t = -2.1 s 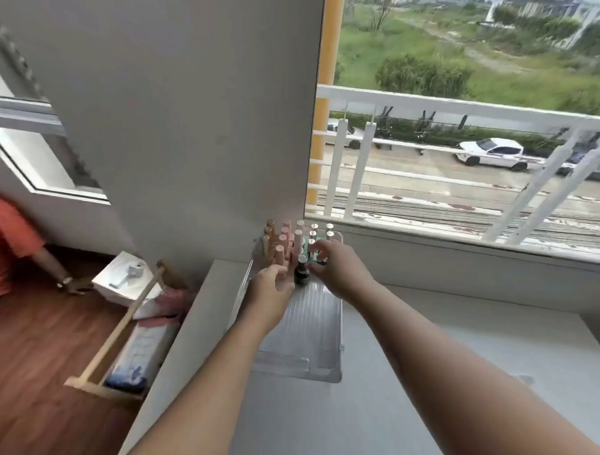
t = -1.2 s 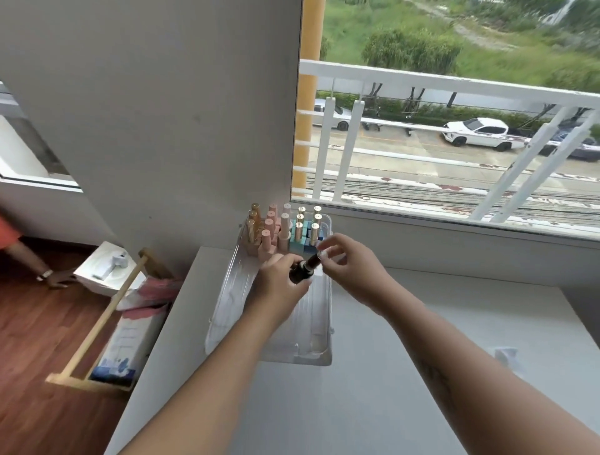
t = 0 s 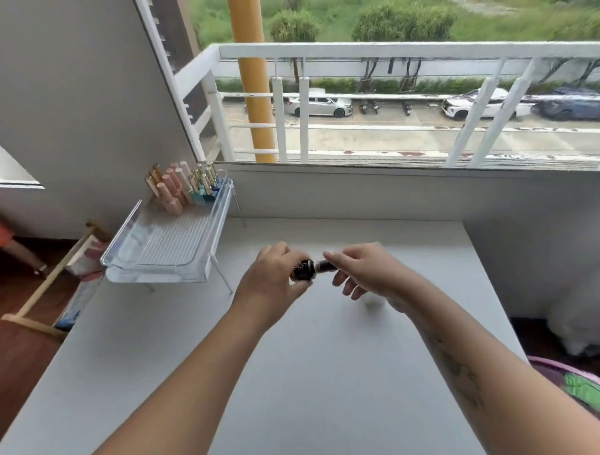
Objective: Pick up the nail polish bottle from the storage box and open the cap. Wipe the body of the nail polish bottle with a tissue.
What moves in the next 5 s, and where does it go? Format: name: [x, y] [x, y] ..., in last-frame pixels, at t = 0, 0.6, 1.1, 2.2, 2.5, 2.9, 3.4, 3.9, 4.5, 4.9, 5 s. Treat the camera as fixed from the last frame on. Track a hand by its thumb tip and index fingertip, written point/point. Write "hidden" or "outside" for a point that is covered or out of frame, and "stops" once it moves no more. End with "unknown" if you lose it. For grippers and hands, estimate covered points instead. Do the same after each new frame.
black nail polish bottle: [303, 270] [299, 280] [285, 284] [273, 289] [278, 287] [279, 291] [283, 294] [311, 282] [342, 285] [349, 287] [350, 290]
black nail polish cap with brush: [325, 266] [320, 276] [301, 281] [301, 284] [303, 284] [310, 283] [318, 292] hidden hidden hidden hidden
left hand: [310, 276]/[310, 261] [305, 287]/[305, 271] [291, 292]/[291, 279] [280, 296]/[279, 284] [284, 292]/[283, 281] [286, 295]/[284, 284] [289, 299]/[287, 287] [319, 286]/[316, 274] [349, 290]/[344, 277] [359, 291]/[353, 282] [361, 293]/[355, 283]
right hand: [324, 251]/[324, 270] [322, 277]/[321, 272] [296, 276]/[300, 269] [301, 290]/[298, 285] [303, 293]/[298, 288] [307, 289]/[308, 284] [317, 296]/[318, 286] [354, 280]/[351, 280] [379, 267]/[378, 268] [391, 262]/[390, 254] [388, 265]/[382, 262]

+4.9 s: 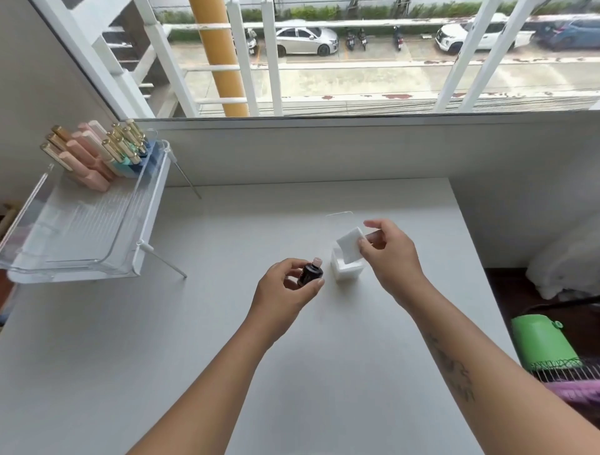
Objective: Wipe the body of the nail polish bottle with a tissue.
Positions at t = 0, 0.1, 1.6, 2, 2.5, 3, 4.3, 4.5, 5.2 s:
black nail polish bottle: [310, 273] [312, 276] [220, 294] [203, 298] [226, 306] [284, 306] [322, 302] [319, 299] [327, 290]
white tissue: [352, 244] [345, 249] [232, 302] [218, 306] [236, 314] [299, 310] [341, 300] [338, 297] [348, 285]
left hand: [322, 277]/[315, 267] [323, 280]/[318, 268] [206, 293]/[227, 290] [188, 305]/[208, 279] [213, 309]/[233, 300] [281, 298]/[290, 309] [315, 304]/[320, 297] [313, 308]/[316, 292] [325, 306]/[321, 283]
right hand: [362, 238]/[361, 228] [357, 243]/[350, 240] [226, 297]/[231, 300] [214, 301]/[219, 303] [233, 308]/[234, 309] [295, 306]/[297, 307] [338, 296]/[338, 296] [336, 295]/[346, 295] [345, 288]/[352, 293]

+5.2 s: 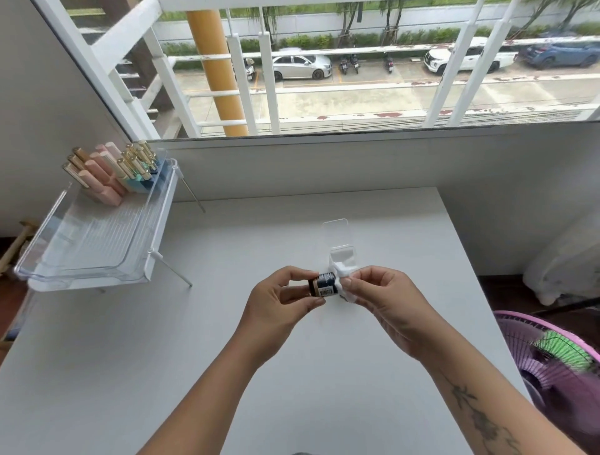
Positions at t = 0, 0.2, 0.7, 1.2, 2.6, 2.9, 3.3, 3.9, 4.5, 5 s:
white tissue: [343, 281] [342, 279] [332, 279] [331, 283] [328, 279] [328, 279] [331, 270] [335, 272] [331, 281] [337, 280]
left hand: [323, 300]/[319, 279] [321, 298]/[320, 276] [310, 287]/[313, 281] [313, 279]/[323, 298] [308, 284]/[311, 286] [305, 278]/[314, 281] [307, 280]/[313, 277] [313, 290]/[314, 275] [306, 272]/[320, 291] [314, 294]/[312, 264]
right hand: [340, 283]/[346, 287] [340, 281]/[346, 277] [330, 282]/[328, 279] [330, 284]/[330, 284] [326, 279]/[326, 279] [327, 278]/[325, 277] [331, 268]/[326, 264] [334, 266]/[330, 272] [328, 284]/[327, 281] [332, 276]/[332, 281]

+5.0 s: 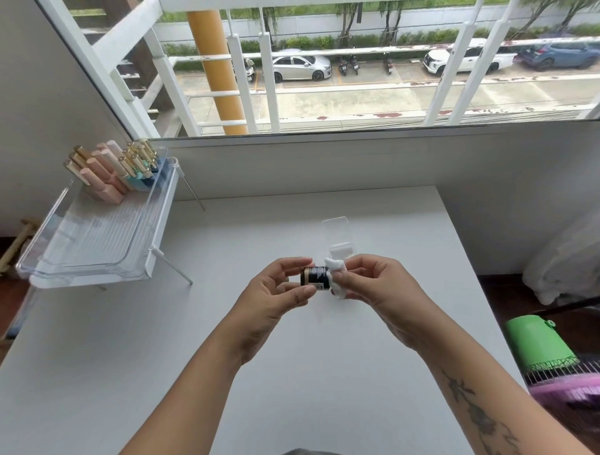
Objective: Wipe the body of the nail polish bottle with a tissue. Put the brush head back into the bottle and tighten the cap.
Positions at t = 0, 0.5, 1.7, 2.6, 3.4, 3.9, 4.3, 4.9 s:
black nail polish bottle: [316, 278] [302, 299] [218, 305] [226, 284] [256, 285] [268, 295] [275, 300] [283, 297]
black nail polish cap with brush: [283, 274] [283, 274] [283, 274] [274, 272] [305, 276] [305, 283] [297, 291] [305, 289]
white tissue: [337, 277] [321, 293] [275, 325] stops
left hand: [314, 290]/[312, 260] [308, 309]/[303, 288] [221, 314]/[217, 306] [229, 291]/[226, 283] [264, 297]/[257, 278] [278, 307]/[269, 287] [286, 310]/[278, 290] [291, 310]/[287, 291]
right hand: [332, 272]/[332, 276] [314, 286]/[315, 295] [308, 316]/[303, 313] [264, 280]/[262, 271] [299, 283]/[294, 271] [310, 288]/[301, 271] [299, 290]/[302, 287] [307, 285]/[311, 286]

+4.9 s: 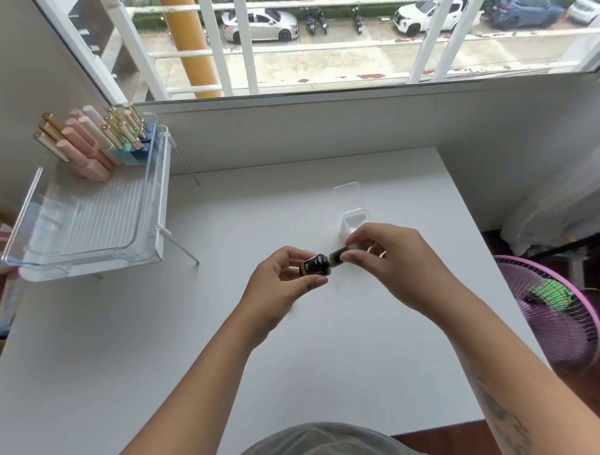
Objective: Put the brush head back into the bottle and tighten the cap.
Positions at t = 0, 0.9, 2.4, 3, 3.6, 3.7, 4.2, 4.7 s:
black nail polish bottle: [316, 266] [309, 264] [277, 266] [254, 271] [262, 276] [265, 275] [293, 271] [336, 265]
black nail polish cap with brush: [339, 256] [331, 254] [303, 255] [282, 260] [288, 269] [291, 269] [317, 265] [364, 258]
left hand: [327, 279]/[320, 261] [316, 277]/[311, 258] [289, 281]/[281, 257] [248, 274]/[256, 262] [257, 279]/[267, 267] [261, 279]/[271, 266] [290, 277]/[296, 263] [335, 270]/[336, 253]
right hand: [343, 252]/[348, 253] [333, 243]/[335, 237] [304, 240]/[312, 254] [284, 243]/[289, 266] [288, 274]/[285, 256] [294, 271]/[290, 264] [323, 262]/[322, 263] [364, 238]/[372, 262]

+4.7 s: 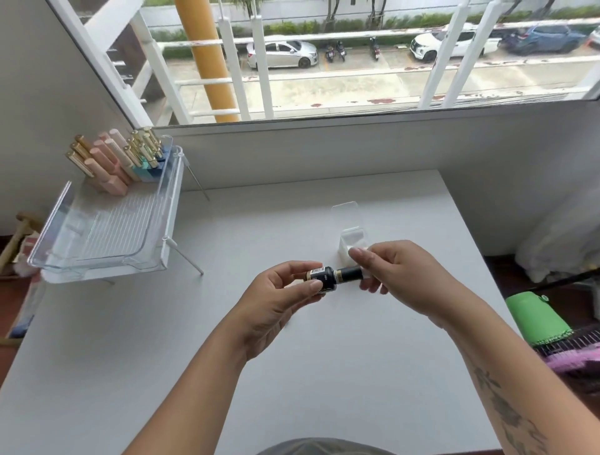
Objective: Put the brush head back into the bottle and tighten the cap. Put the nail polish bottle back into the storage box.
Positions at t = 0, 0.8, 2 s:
black nail polish bottle: [322, 279] [304, 277] [120, 183]
black nail polish cap with brush: [350, 274] [327, 263] [117, 168]
left hand: [319, 283]/[323, 268] [305, 286]/[302, 268] [129, 222]/[123, 211]
right hand: [349, 254]/[357, 278] [328, 261]/[326, 253] [121, 163]/[114, 164]

